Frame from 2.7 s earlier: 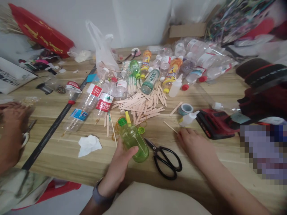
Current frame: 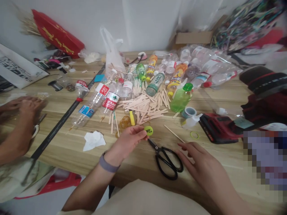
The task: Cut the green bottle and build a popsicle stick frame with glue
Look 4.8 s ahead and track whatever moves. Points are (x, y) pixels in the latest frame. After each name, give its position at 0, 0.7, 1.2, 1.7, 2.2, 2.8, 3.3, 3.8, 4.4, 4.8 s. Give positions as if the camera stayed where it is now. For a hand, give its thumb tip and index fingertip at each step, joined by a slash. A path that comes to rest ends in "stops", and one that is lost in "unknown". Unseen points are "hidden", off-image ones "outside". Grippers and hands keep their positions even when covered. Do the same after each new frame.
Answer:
lime green bottle cap: (148, 130) (147, 135) (147, 138) (157, 145) (155, 135) (168, 124) stops
thin wooden skewer: (180, 139) (183, 142) (174, 150) (171, 151) (200, 144) (195, 143) stops
black scissors: (165, 157) (165, 157) (165, 157) (165, 157) (165, 157) (167, 161) (171, 162) (182, 158) (168, 149) (158, 142)
left hand: (149, 131)/(149, 133) (149, 137)/(145, 138) (147, 135)/(151, 134) (162, 152)/(159, 137) (157, 137)/(160, 130) (165, 172)/(169, 158) (165, 161)/(169, 161) (174, 146)/(179, 145) (165, 137)/(171, 129) (150, 127)/(155, 129)
right hand: (178, 151)/(177, 146) (189, 146)/(192, 152) (190, 160)/(186, 160) (187, 162)/(180, 162) (211, 154)/(208, 152) (195, 156)/(190, 150) (178, 159)/(168, 158) (169, 152)/(163, 147) (165, 143)/(172, 143) (161, 144)/(167, 147)

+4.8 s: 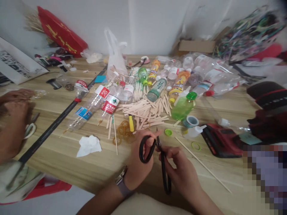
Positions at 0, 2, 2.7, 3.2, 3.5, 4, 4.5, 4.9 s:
black scissors: (159, 154) (225, 164) (201, 156) (206, 161) (206, 166) (219, 177) (222, 175) (219, 175)
white tissue: (89, 145) (89, 145) (89, 145) (89, 145) (89, 139) (154, 134) (122, 150) (96, 138)
left hand: (150, 137)/(156, 140) (152, 198)/(159, 168) (185, 173)/(183, 172) (130, 144)/(133, 139) (96, 142)/(100, 139) (156, 144)/(161, 145) (118, 163)/(130, 158) (94, 138)/(97, 133)
right hand: (162, 156)/(168, 160) (246, 170)/(217, 174) (206, 156)/(183, 149) (205, 163)/(196, 161) (208, 164)/(198, 163) (215, 171)/(204, 170) (218, 170)/(208, 169) (215, 170)/(205, 168)

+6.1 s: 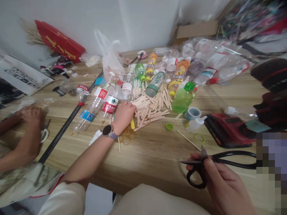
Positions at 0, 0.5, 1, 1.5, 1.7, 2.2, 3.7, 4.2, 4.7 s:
black scissors: (205, 161) (204, 159) (187, 157) (176, 155) (175, 156) (172, 163) (175, 156) (174, 157) (169, 165)
wooden popsicle stick: hidden (169, 159) (164, 159) (162, 159) (162, 159) (151, 159) (159, 159) (159, 158) (157, 161)
left hand: (135, 110)/(135, 113) (163, 159)/(165, 158) (156, 174)/(160, 168) (155, 177)/(160, 168) (154, 177)/(160, 168) (145, 175)/(150, 168) (150, 175)/(155, 169) stops

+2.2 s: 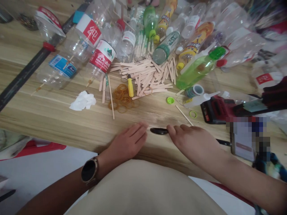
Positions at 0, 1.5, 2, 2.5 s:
black scissors: (169, 131) (172, 126) (171, 127) (166, 133)
wooden popsicle stick: (149, 128) (156, 128) (156, 128) (154, 129)
right hand: (183, 134)/(176, 136) (174, 130)/(176, 131) (175, 131)/(174, 131) (180, 132)/(174, 135)

